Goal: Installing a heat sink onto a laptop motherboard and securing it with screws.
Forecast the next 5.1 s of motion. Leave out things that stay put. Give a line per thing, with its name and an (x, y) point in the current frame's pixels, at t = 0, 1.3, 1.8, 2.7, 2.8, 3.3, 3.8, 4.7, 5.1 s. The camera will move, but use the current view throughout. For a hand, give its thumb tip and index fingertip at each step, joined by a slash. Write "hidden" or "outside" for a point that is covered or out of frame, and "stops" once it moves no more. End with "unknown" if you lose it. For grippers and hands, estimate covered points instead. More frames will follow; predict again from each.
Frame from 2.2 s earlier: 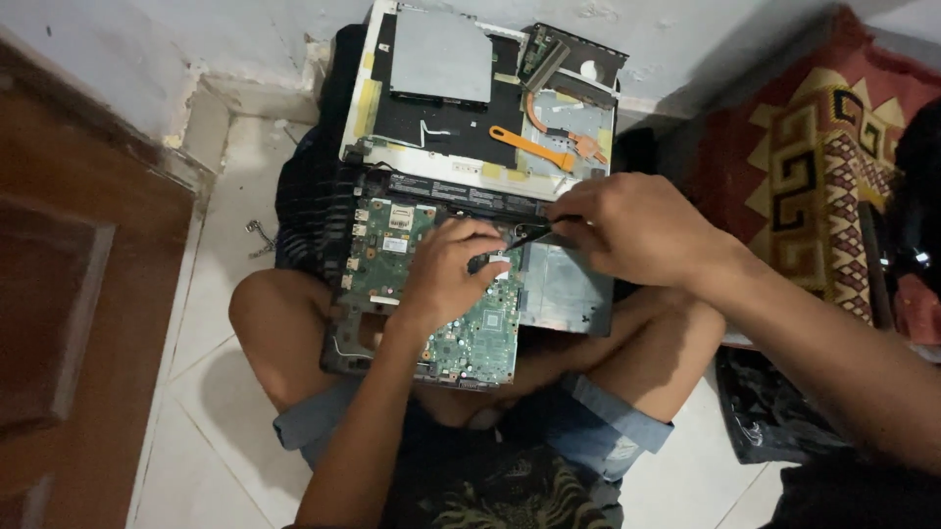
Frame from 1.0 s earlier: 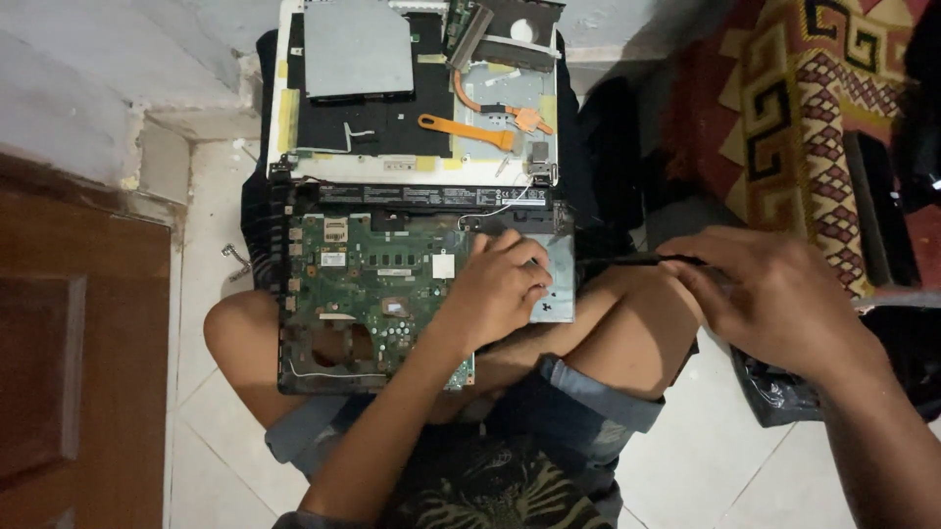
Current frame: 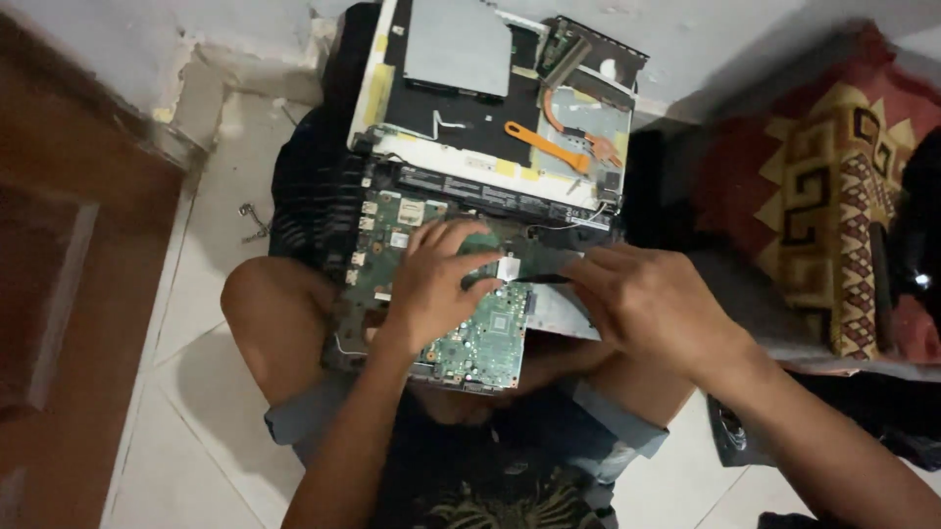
black precision screwdriver: (562, 278) (542, 278) (534, 285) hidden hidden hidden hidden (526, 276) (528, 277)
left hand: (497, 282)/(498, 259) (492, 277)/(496, 260) (490, 277)/(493, 261) (517, 293)/(517, 304) (521, 290)/(521, 292) (538, 295)/(534, 287) (530, 293)/(536, 288) (540, 284)/(536, 276) (536, 288)/(536, 290)
right hand: (582, 281)/(573, 283) (558, 275)/(552, 285) (545, 309)/(562, 310) (520, 306)/(515, 284) (528, 301)/(524, 278) (520, 301)/(530, 272) (558, 295)/(562, 284) (562, 294)/(572, 286) (565, 309)/(559, 308)

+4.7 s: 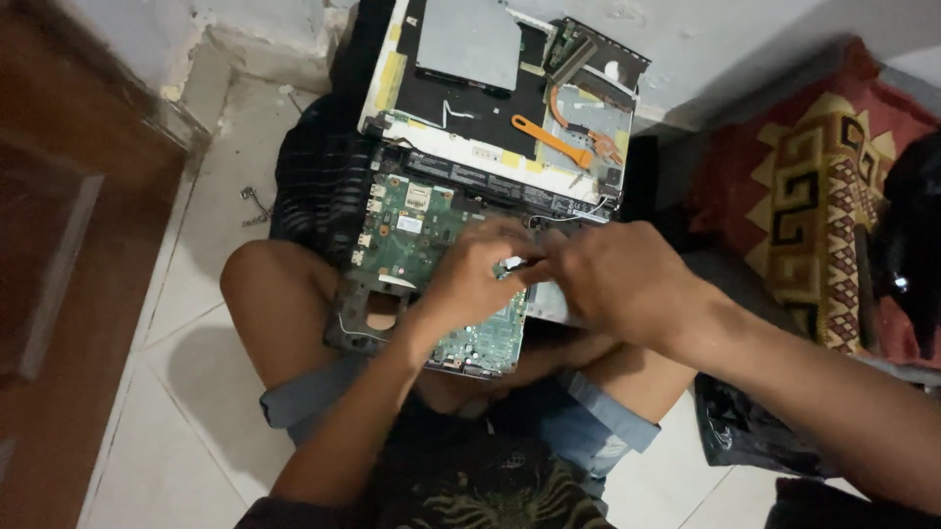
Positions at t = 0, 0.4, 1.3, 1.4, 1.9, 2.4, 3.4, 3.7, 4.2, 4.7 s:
black precision screwdriver: (532, 262) (534, 263) (537, 265) (538, 265) (540, 267) (542, 269) (517, 270) (513, 268) (508, 266) (527, 270)
left hand: (546, 269)/(542, 262) (542, 273)/(542, 275) (544, 269)/(533, 268) (545, 275)/(537, 263) (503, 260)/(489, 251) (500, 257)/(486, 256) (499, 263)/(488, 253) (499, 265)/(474, 260) (497, 264)/(469, 259) (497, 261)/(482, 253)
right hand: (567, 279)/(576, 273) (571, 292)/(564, 292) (546, 276)/(570, 269) (553, 287)/(579, 284) (546, 306)/(567, 289) (554, 276)/(582, 286) (543, 273)/(554, 284) (543, 264)/(553, 284) (529, 260)/(547, 283) (563, 266)/(574, 296)

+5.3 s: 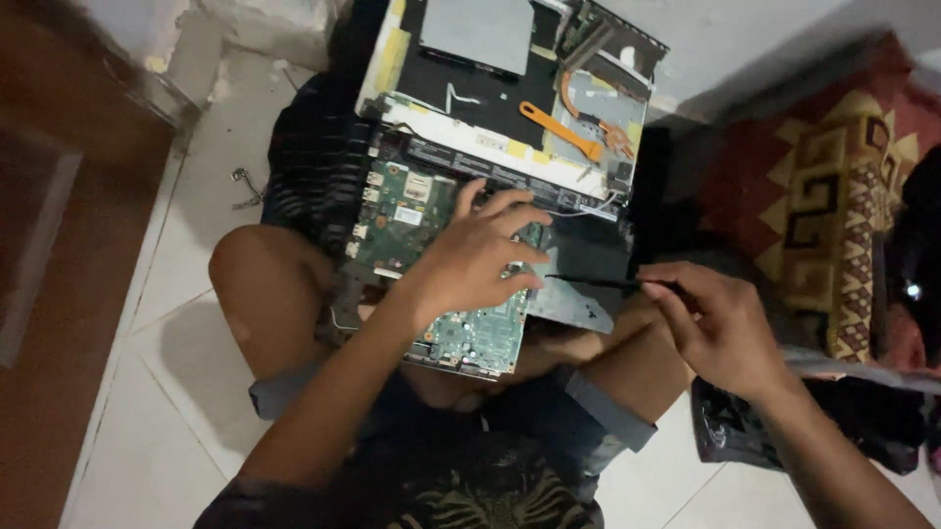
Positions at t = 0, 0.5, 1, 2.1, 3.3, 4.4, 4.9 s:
black precision screwdriver: (612, 282) (684, 294) (698, 306) (602, 263) (543, 165) stops
left hand: (539, 284)/(541, 272) (584, 301)/(575, 301) (571, 291)/(570, 286) (514, 267)/(503, 243) (511, 259)/(512, 241) (513, 255)/(514, 240) (511, 254)/(509, 246)
right hand: (648, 293)/(639, 278) (710, 305)/(691, 292) (721, 320)/(714, 310) (623, 280)/(627, 265) (523, 273)/(529, 246) stops

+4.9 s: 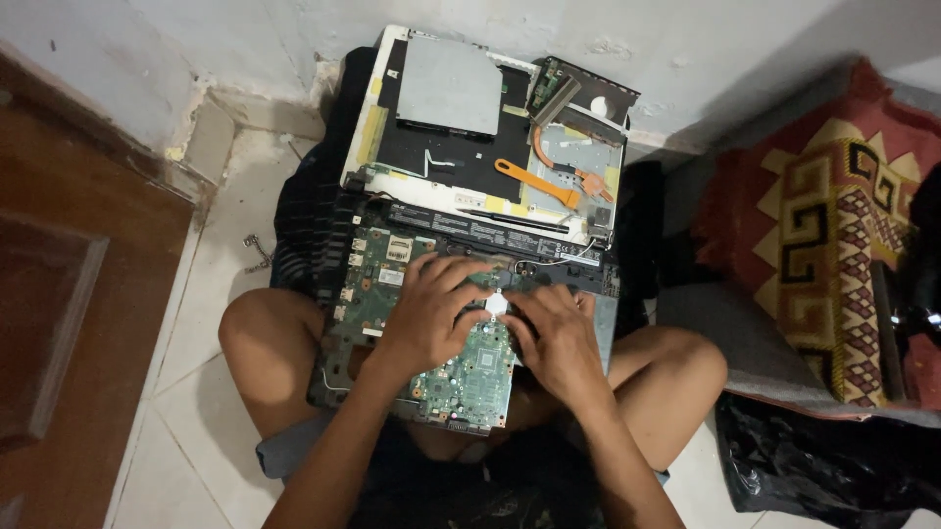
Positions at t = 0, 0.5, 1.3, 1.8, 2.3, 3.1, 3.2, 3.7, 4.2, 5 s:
small square silver heat sink plate: (496, 303) (496, 303) (496, 303) (496, 303) (495, 302) (493, 300) (493, 300) (492, 298) (498, 299) (576, 298)
left hand: (489, 308)/(489, 299) (489, 307)/(494, 291) (490, 309)/(490, 296) (489, 307)/(494, 293) (489, 307)/(492, 293) (487, 299)/(491, 297) (487, 299)/(492, 295) (489, 304)/(484, 300) (475, 291)/(474, 298) (497, 318)/(498, 304)
right hand: (500, 320)/(502, 300) (500, 322)/(503, 300) (501, 321)/(504, 300) (498, 321)/(505, 299) (500, 321)/(503, 298) (500, 306)/(502, 305) (499, 299)/(500, 300) (499, 297)/(492, 307) (514, 294)/(504, 310) (599, 296)/(583, 307)

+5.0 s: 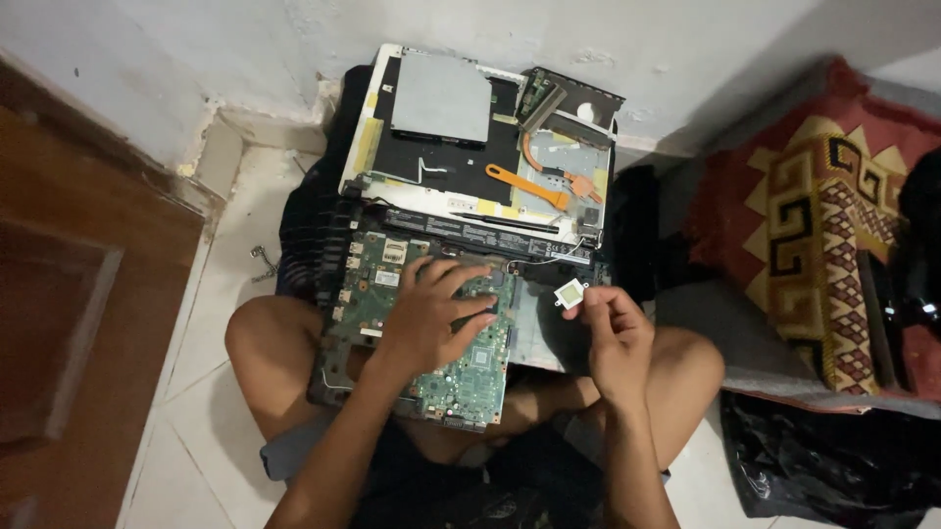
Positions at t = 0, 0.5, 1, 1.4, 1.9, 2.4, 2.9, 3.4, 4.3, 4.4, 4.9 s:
small square silver heat sink plate: (569, 294) (571, 294) (587, 295) (593, 307) (599, 314) (601, 304) (599, 304) (583, 291) (567, 312) stops
left hand: (492, 314)/(494, 301) (489, 318)/(492, 307) (491, 313)/(486, 297) (490, 302)/(489, 293) (487, 297)/(485, 287) (486, 296)/(478, 285) (483, 295)/(475, 291) (486, 291)/(473, 291) (321, 306)/(319, 298) (254, 306)/(260, 304) (244, 316)/(250, 320)
right hand: (590, 290)/(575, 302) (593, 292)/(578, 302) (608, 295)/(602, 299) (612, 307)/(607, 311) (619, 314)/(617, 320) (614, 301)/(620, 313) (618, 302)/(617, 311) (605, 292)/(598, 292) (596, 309)/(598, 308) (581, 312)/(583, 305) (526, 231)/(523, 225)

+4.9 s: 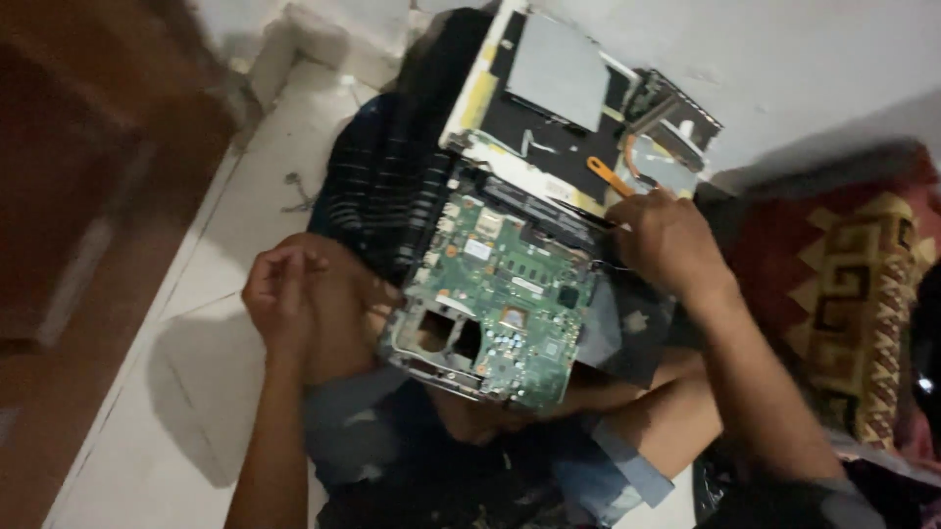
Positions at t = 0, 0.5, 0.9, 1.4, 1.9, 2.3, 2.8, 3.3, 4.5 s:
black precision screwdriver: (591, 219) (671, 270) (744, 316) (705, 375) (694, 366) (607, 290) (531, 247) (519, 230) hidden
left hand: (293, 251)/(297, 257) (298, 249)/(303, 253) (382, 244)/(376, 225) (489, 261)/(475, 230) (483, 260)/(470, 227) (478, 265)/(469, 239) (474, 263)/(464, 238) (476, 267)/(465, 240) (523, 227)/(515, 226)
right hand: (615, 233)/(612, 227) (624, 220)/(620, 204) (748, 343)/(743, 336) (716, 393)/(705, 393) (705, 388)/(704, 379) (622, 310)/(613, 290) (539, 259)/(537, 252) (545, 239)/(546, 232) (529, 238)/(542, 224)

